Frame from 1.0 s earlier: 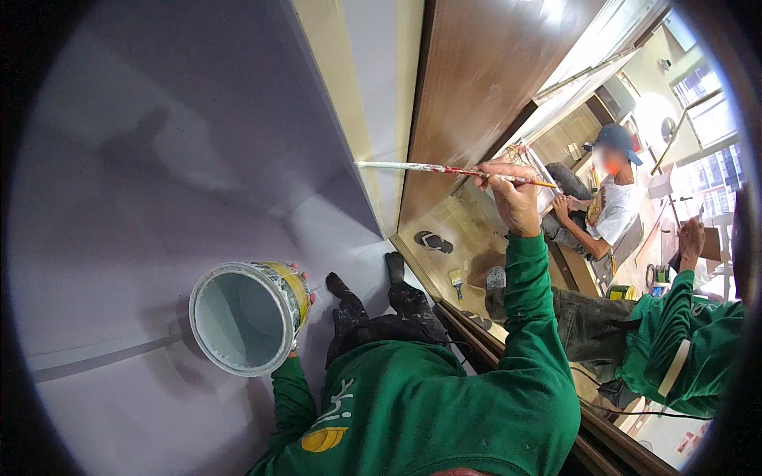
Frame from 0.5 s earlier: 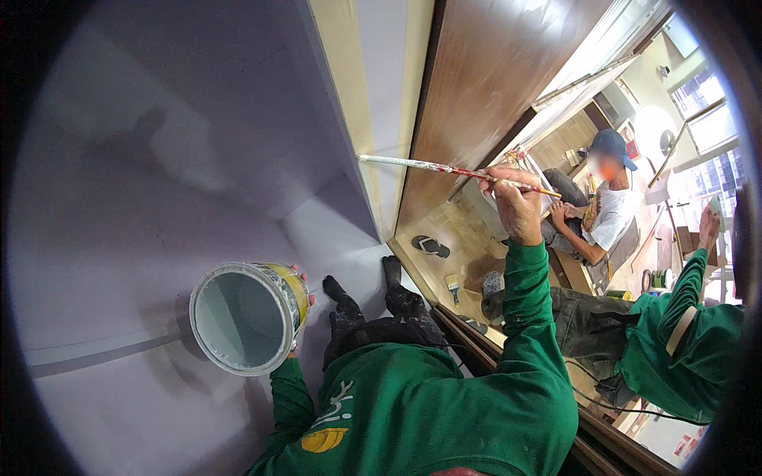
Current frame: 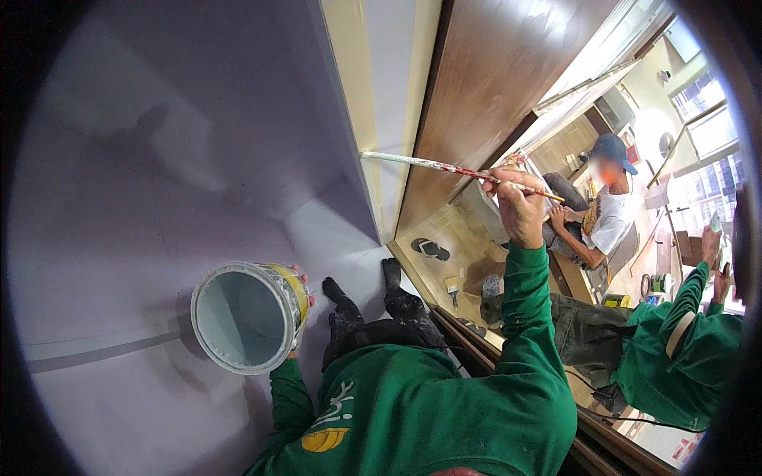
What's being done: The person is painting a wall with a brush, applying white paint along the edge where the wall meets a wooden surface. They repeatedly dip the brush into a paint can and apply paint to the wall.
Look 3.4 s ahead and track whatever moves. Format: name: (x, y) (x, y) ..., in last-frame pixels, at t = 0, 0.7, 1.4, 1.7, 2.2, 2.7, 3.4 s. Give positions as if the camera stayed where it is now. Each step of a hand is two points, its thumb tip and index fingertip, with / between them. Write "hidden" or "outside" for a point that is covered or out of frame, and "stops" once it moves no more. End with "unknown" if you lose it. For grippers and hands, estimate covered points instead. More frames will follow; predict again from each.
thin red and white paintbrush: (464, 171) (480, 211) (484, 208) (481, 213) (484, 199) (483, 210) (472, 185)
right hand: (504, 186)/(493, 174) (499, 216)/(495, 205) (511, 226)/(510, 214) (501, 229)/(499, 218) (518, 225)/(515, 211) (505, 229)/(504, 212) (517, 215)/(511, 196)

